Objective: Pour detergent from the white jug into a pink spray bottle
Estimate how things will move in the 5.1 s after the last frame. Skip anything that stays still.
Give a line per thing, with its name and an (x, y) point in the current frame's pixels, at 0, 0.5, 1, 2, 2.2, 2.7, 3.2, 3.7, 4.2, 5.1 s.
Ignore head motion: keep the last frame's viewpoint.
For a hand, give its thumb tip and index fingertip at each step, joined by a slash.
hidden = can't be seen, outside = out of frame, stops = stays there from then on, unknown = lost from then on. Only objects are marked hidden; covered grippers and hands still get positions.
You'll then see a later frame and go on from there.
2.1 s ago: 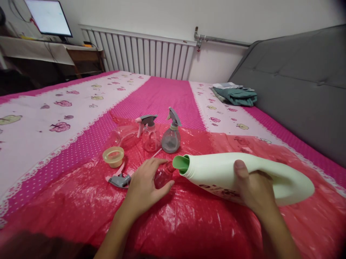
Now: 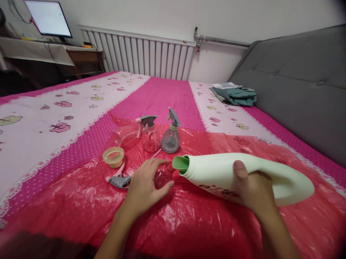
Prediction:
white detergent jug with green spout: (241, 178) (241, 177) (241, 178) (241, 178) (241, 178) (241, 178) (240, 178) (242, 178) (242, 174) (245, 165)
right hand: (233, 160)/(231, 169) (234, 160)/(231, 169) (235, 160)/(231, 168) (233, 159)/(230, 168) (232, 159)/(230, 169) (235, 160)/(230, 168) (234, 159)/(230, 169) (233, 160)/(230, 166) (234, 159)/(230, 160) (234, 153)/(230, 152)

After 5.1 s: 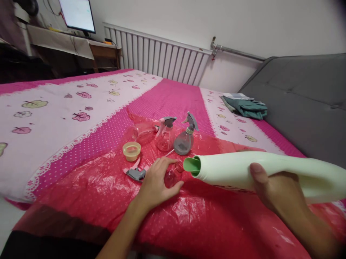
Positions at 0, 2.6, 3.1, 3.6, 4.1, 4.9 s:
white detergent jug with green spout: (261, 173) (257, 176) (268, 176) (271, 177) (286, 183) (312, 168)
open clear pink spray bottle: (172, 176) (169, 174) (167, 174) (161, 166) (185, 171) (187, 172)
left hand: (178, 179)/(178, 164) (175, 174)/(172, 161) (173, 173)/(170, 160) (171, 162)/(163, 149) (193, 174)/(189, 156) (194, 176)/(189, 159)
right hand: (253, 161)/(244, 160) (298, 161)/(271, 165) (323, 166)/(286, 165) (336, 172)/(291, 168) outside/(303, 169) unknown

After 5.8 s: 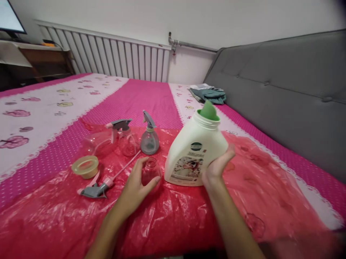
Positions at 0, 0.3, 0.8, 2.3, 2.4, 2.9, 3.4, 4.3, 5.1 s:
white detergent jug with green spout: (195, 150) (197, 149) (199, 151) (216, 149) (220, 150) (211, 153) (205, 153) (194, 154) (204, 154)
right hand: (234, 144)/(213, 134) (237, 147)/(213, 138) (239, 149)/(217, 140) (253, 153)/(232, 137) (256, 153)/(236, 138) (248, 153)/(226, 139) (248, 150)/(220, 141) (229, 144)/(208, 139) (244, 150)/(217, 141)

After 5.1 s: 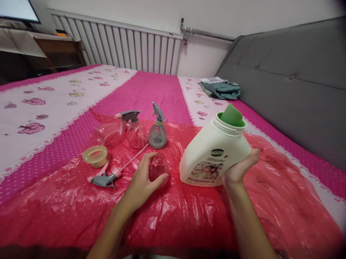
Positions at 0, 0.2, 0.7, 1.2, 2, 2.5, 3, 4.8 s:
white detergent jug with green spout: (214, 150) (214, 150) (214, 149) (214, 150) (214, 150) (232, 150) (240, 148) hidden
right hand: (264, 149)/(230, 137) (264, 149)/(230, 137) (261, 147)/(230, 137) (262, 148)/(230, 136) (265, 150)/(229, 137) (279, 153)/(247, 136) (310, 144)/(255, 129) unknown

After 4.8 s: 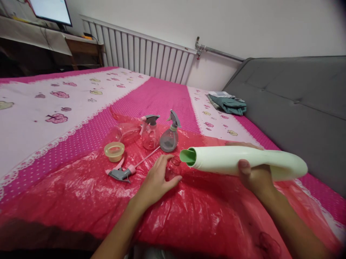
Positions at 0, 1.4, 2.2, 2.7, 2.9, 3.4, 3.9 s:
white detergent jug with green spout: hidden (246, 158) (248, 158) (250, 158) (251, 158) stops

